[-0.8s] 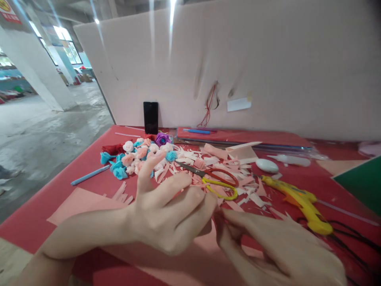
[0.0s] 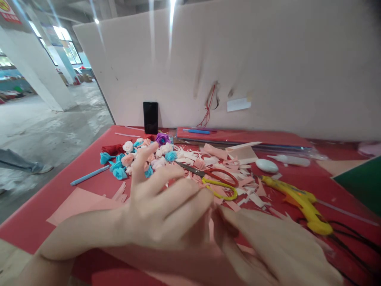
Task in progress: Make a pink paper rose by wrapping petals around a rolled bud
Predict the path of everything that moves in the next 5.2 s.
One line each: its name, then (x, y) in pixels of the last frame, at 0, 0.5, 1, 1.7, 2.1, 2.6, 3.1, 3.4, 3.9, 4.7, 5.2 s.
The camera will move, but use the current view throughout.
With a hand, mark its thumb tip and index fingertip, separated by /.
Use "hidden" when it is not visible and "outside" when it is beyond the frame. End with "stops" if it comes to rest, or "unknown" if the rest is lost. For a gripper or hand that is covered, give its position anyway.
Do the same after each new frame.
pink paper rose bud: (215, 210) (215, 211) (212, 207) (211, 207) (211, 208) (212, 209) (211, 214) (208, 218) (209, 224) (211, 228) (213, 235)
left hand: (197, 194)/(205, 197) (208, 196)/(215, 212) (210, 202)/(206, 211) (209, 205)/(205, 210) (211, 201)/(204, 207) (213, 206)/(206, 210) (214, 212)/(206, 214) (215, 208)/(205, 216) (215, 206)/(202, 213) (219, 228)/(209, 229) (220, 232)/(213, 236)
right hand: (217, 216)/(204, 221) (242, 205)/(212, 206) (243, 206)/(209, 202) (240, 206)/(211, 203) (234, 207)/(214, 205) (232, 201)/(213, 209) (224, 204)/(215, 219) (221, 205)/(214, 221) (224, 210)/(213, 234) (221, 219)/(210, 247) (215, 220)/(212, 246)

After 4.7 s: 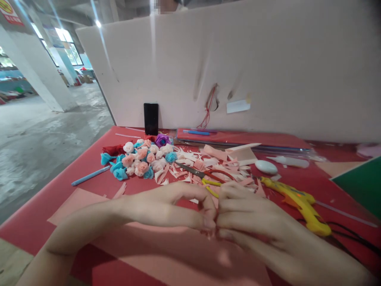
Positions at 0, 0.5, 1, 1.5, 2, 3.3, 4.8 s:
pink paper rose bud: (210, 227) (212, 233) (212, 231) (225, 216) (223, 212) (221, 214) (232, 188)
left hand: (218, 227)/(208, 228) (219, 231)/(212, 234) (219, 227)/(209, 231) (217, 199)/(222, 215) (228, 222)/(219, 210) (225, 220)/(222, 218) unknown
right hand: (220, 219)/(210, 246) (214, 220)/(211, 245) (217, 219)/(212, 244) (222, 207)/(223, 225) (222, 208)/(222, 223) (222, 210)/(217, 225) (228, 183)/(215, 189)

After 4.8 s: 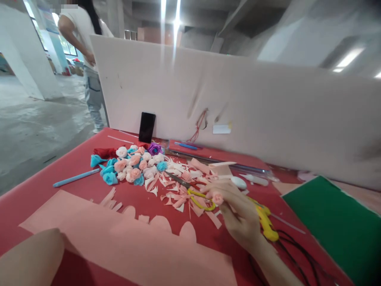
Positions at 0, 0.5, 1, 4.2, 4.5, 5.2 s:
pink paper rose bud: (217, 199) (208, 203) (207, 201) hidden (201, 194) (222, 193)
pink paper petal: (129, 213) (129, 213) hidden (136, 203) (135, 199) (207, 154)
right hand: (214, 195)/(205, 199) (207, 199)/(196, 207) (213, 199)/(204, 202) unknown

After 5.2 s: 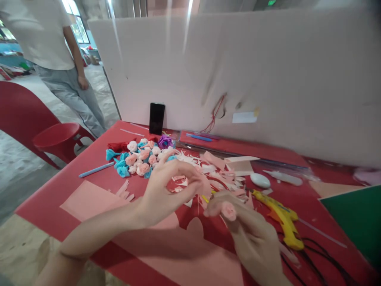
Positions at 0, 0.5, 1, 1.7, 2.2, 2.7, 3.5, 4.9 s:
pink paper rose bud: (229, 211) (225, 216) (225, 206) (220, 202) (218, 199) (212, 193) (219, 195) (212, 195)
pink paper petal: (203, 185) (211, 199) (214, 200) (216, 203) (215, 201) (215, 195) (215, 203) (215, 206)
left hand: (198, 179)/(195, 185) (215, 196)/(216, 200) (214, 198)/(226, 203) (218, 203)/(217, 210) (220, 201)/(217, 209) (215, 197)/(221, 201) (218, 198)/(224, 204) (216, 199)/(215, 205)
right hand: (221, 207)/(209, 220) (219, 208)/(205, 208) (218, 204)/(202, 202) (215, 200)/(207, 213) (214, 197)/(212, 189) (214, 196)/(212, 198) (213, 201)/(208, 199) (204, 208)/(206, 205)

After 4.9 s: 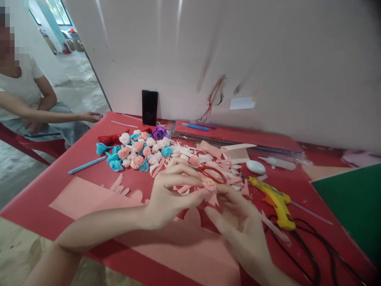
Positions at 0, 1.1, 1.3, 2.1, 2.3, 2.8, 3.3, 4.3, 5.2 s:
pink paper rose bud: (210, 186) (215, 190) (219, 190) (213, 193) (214, 193) (219, 205) (216, 208) (200, 209) (200, 198)
left hand: (214, 191)/(213, 197) (222, 198)/(214, 201) (226, 198)/(213, 189) (210, 194)/(207, 196) (211, 195)/(205, 193) (227, 210)/(214, 205) (225, 214)/(218, 210) (201, 210)/(208, 216) (204, 203)/(205, 207)
right hand: (201, 200)/(202, 197) (209, 199)/(208, 196) (214, 200)/(218, 197) (208, 201)/(204, 209) (208, 201)/(205, 206) (219, 203)/(211, 206) (222, 206)/(211, 213) (224, 214)/(209, 222) (215, 206)/(208, 215)

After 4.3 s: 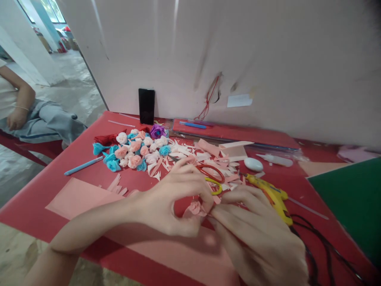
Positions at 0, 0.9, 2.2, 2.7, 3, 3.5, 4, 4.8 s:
pink paper rose bud: (196, 207) (196, 197) (208, 199) (206, 189) (210, 185) (207, 205) (204, 218) (209, 224)
left hand: (197, 208)/(204, 215) (200, 201)/(201, 206) (215, 204)/(207, 205) (214, 197)/(204, 197) (214, 191)/(207, 192) (210, 197)/(210, 209) (210, 212)/(204, 216) (217, 214)/(207, 223)
right hand: (220, 213)/(205, 220) (211, 204)/(204, 214) (211, 199)/(206, 225) (211, 196)/(198, 214) (209, 194)/(200, 211) (209, 208)/(215, 232) (204, 217)/(204, 236) (206, 213)/(211, 239)

